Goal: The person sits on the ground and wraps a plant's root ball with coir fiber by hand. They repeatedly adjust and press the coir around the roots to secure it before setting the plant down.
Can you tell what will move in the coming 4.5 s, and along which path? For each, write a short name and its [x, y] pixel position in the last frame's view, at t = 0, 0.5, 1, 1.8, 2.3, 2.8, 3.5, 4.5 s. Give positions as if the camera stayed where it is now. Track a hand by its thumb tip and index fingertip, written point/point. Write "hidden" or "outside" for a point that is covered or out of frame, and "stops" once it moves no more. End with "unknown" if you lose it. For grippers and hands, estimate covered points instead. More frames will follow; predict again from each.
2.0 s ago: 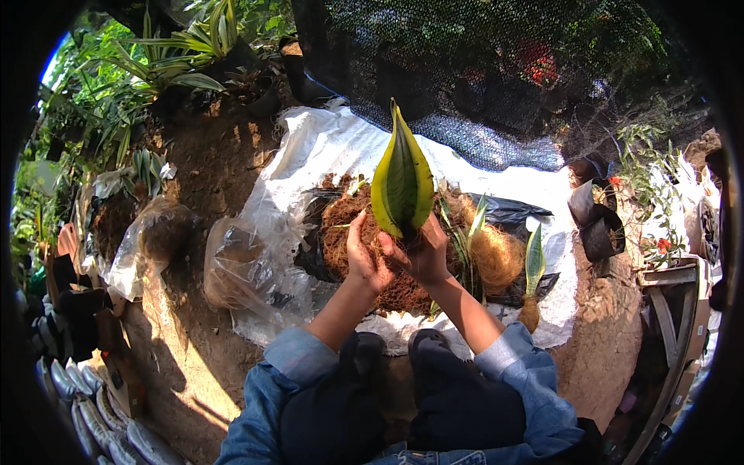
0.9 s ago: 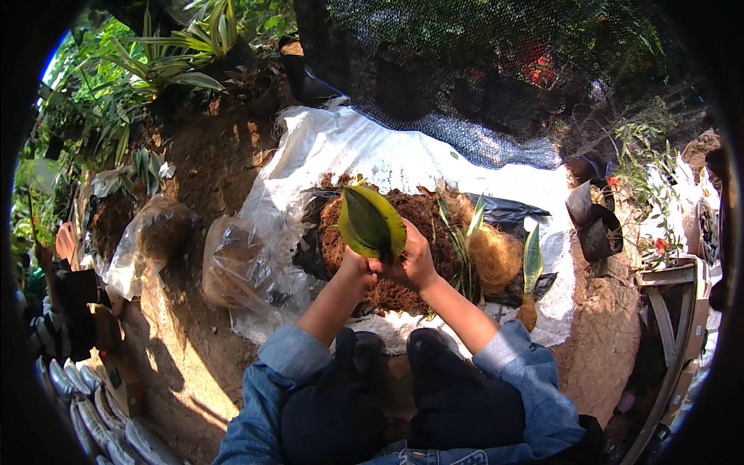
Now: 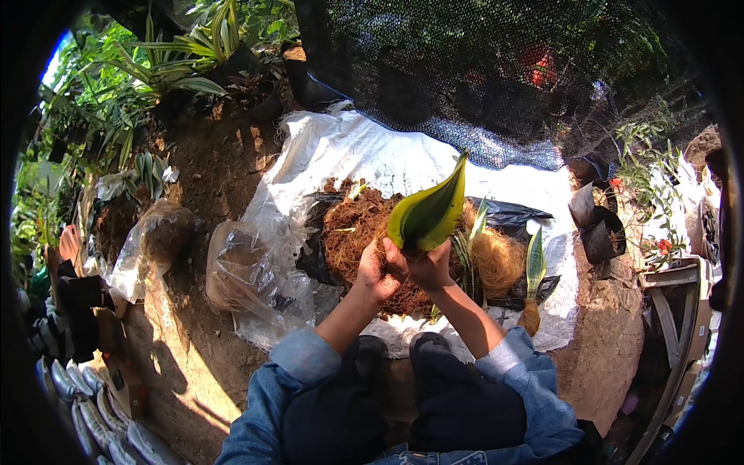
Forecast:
yellow-edged snake plant with root ball: [420, 228] [411, 231] [420, 235] [421, 233] [419, 234] [428, 227] [408, 252] [367, 211]
left hand: [379, 235]/[384, 241] [353, 223]/[378, 222] [371, 216]/[394, 215] [371, 222]/[395, 218] [364, 226]/[385, 212] [364, 217]/[394, 211] [372, 220]/[394, 222] [360, 209]/[384, 210]
right hand: [386, 251]/[395, 226] [379, 255]/[391, 229] [375, 262]/[386, 228] [381, 246]/[385, 233] [374, 251]/[386, 225] [379, 247]/[388, 225] [373, 253]/[379, 240] [491, 249]/[505, 232]

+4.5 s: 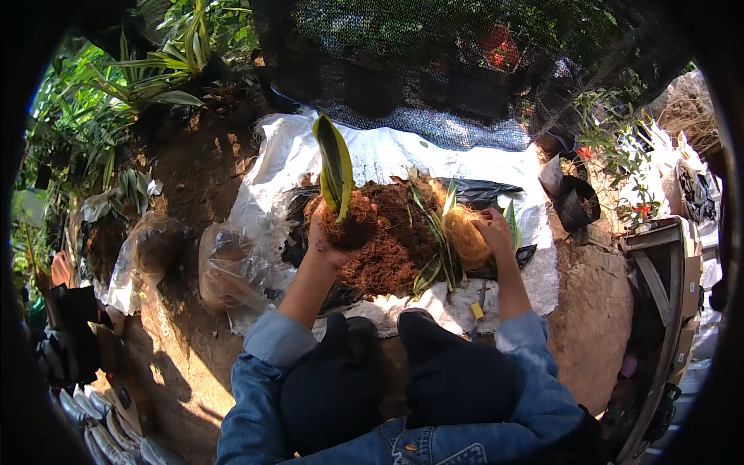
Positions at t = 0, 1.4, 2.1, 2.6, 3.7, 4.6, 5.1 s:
yellow-edged snake plant with root ball: [339, 195] [326, 203] [333, 203] [329, 203] [328, 202] [340, 193] [330, 192]
large bundle of coir fiber: [467, 236] [489, 246] [487, 241] [499, 222] [459, 227] stops
tuft of coir fiber: hidden hidden hidden hidden [573, 218] [393, 236] [382, 220]
right hand: [462, 223]/[475, 207] [515, 241]/[528, 236] [473, 240]/[488, 219] [529, 235]/[531, 226] [570, 232]/[587, 222] [425, 259]/[410, 233] [410, 235]/[413, 193]

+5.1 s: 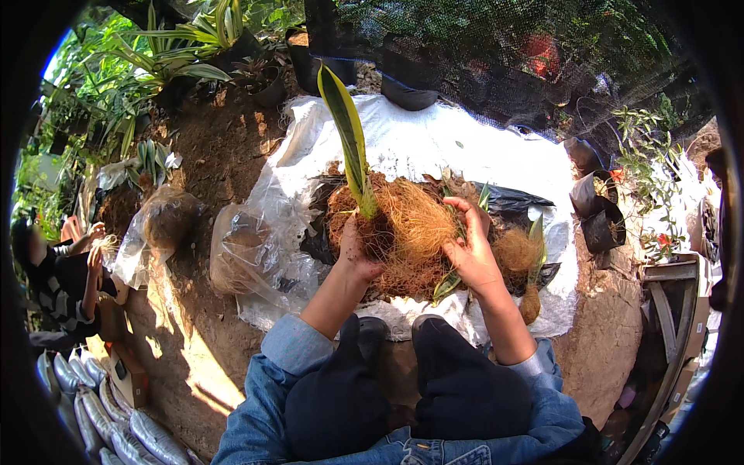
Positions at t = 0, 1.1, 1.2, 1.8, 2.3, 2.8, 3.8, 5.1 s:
yellow-edged snake plant with root ball: [363, 186] [378, 201] [367, 200] [379, 193] [405, 195] [442, 202] [472, 189] [458, 200]
tuft of coir fiber: [416, 223] [428, 229] [430, 231] [421, 228] [414, 243] [406, 228] [430, 210] [414, 213]
left hand: [372, 198]/[400, 197] [366, 204]/[396, 203] [364, 204]/[395, 202] [374, 203]/[398, 199] [394, 202]/[418, 202] [383, 179]/[412, 182] [397, 223]/[389, 203] [426, 222]/[403, 185]
right hand: [444, 242]/[454, 198] [446, 239]/[437, 235] [454, 237]/[442, 232] [451, 262]/[426, 202] [408, 274]/[425, 198] [406, 245]/[413, 201] [420, 215]/[440, 191] [429, 216]/[430, 196]

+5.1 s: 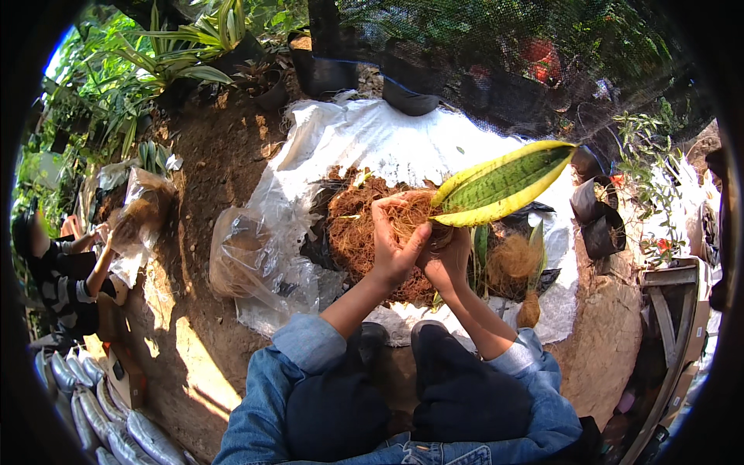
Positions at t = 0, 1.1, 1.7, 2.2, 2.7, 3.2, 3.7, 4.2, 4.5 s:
yellow-edged snake plant with root ball: [459, 206] [435, 199] [469, 181] [456, 183] [413, 197] [389, 182] [417, 211] [422, 211] [425, 190]
tuft of coir fiber: [415, 219] [409, 230] [421, 215] [423, 212] [409, 228] [397, 225] [410, 241] [414, 243] [414, 230]
left hand: [426, 228]/[404, 191] [374, 194]/[392, 191] [366, 177]/[375, 161] [409, 226]/[403, 184] [381, 209]/[387, 192] [363, 198]/[376, 187] [388, 207]/[402, 183] [392, 202]/[417, 176] [367, 182]/[390, 157]
right hand: [430, 222]/[431, 201] [430, 242]/[421, 201] [425, 220]/[442, 193] [407, 226]/[429, 195] [425, 234]/[415, 198] [431, 246]/[419, 201] [440, 231]/[411, 201] [449, 216]/[410, 194] [447, 207]/[420, 195]

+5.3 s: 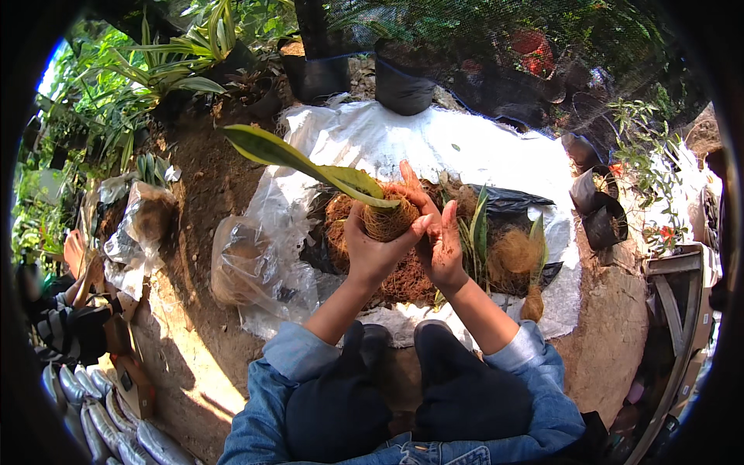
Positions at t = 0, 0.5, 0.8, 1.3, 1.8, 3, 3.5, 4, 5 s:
yellow-edged snake plant with root ball: [364, 193] [338, 181] [361, 190] [379, 194] [371, 198] [378, 207] [377, 208] [368, 201] [374, 203]
tuft of coir fiber: [391, 219] [373, 203] [392, 216] [396, 224] [395, 227] [396, 232] [392, 234] [387, 231] [393, 238]
left hand: [422, 222]/[397, 194] [395, 201]/[375, 184] [414, 222]/[395, 201] [427, 234]/[405, 191] [418, 239]/[408, 206] [423, 243]/[409, 215] [421, 250]/[403, 191] [414, 241]/[402, 211] [416, 259]/[408, 205]
right hand: [449, 211]/[391, 192] [412, 224]/[368, 249] [446, 189]/[404, 190] [455, 208]/[398, 191] [479, 206]/[455, 167] [443, 212]/[401, 194] [415, 216]/[402, 205] [438, 275]/[410, 229] [414, 234]/[396, 196]

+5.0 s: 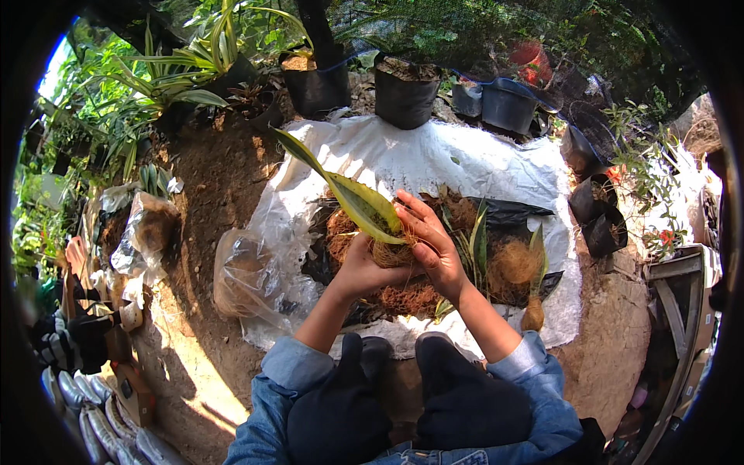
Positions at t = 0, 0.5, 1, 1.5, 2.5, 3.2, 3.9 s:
yellow-edged snake plant with root ball: [374, 219] [366, 208] [388, 205] [374, 213] [353, 229] [325, 222] [328, 225]
large bundle of coir fiber: [515, 262] [515, 262] [515, 262] [515, 262] [515, 262] [515, 262] [529, 276]
tuft of coir fiber: [393, 252] [389, 238] [402, 242] [402, 241] [393, 244] [373, 240] [371, 242]
left hand: [416, 272]/[408, 220] [411, 256]/[401, 219] [406, 248]/[400, 208] [403, 230]/[398, 216] [410, 237]/[398, 197] [369, 221]/[363, 210] [373, 227]/[368, 218]
right hand: [413, 249]/[395, 212] [442, 258]/[419, 221] [407, 273]/[418, 227] [398, 283]/[423, 231] [409, 287]/[440, 206] [477, 249]/[494, 224] [503, 275]/[499, 250]

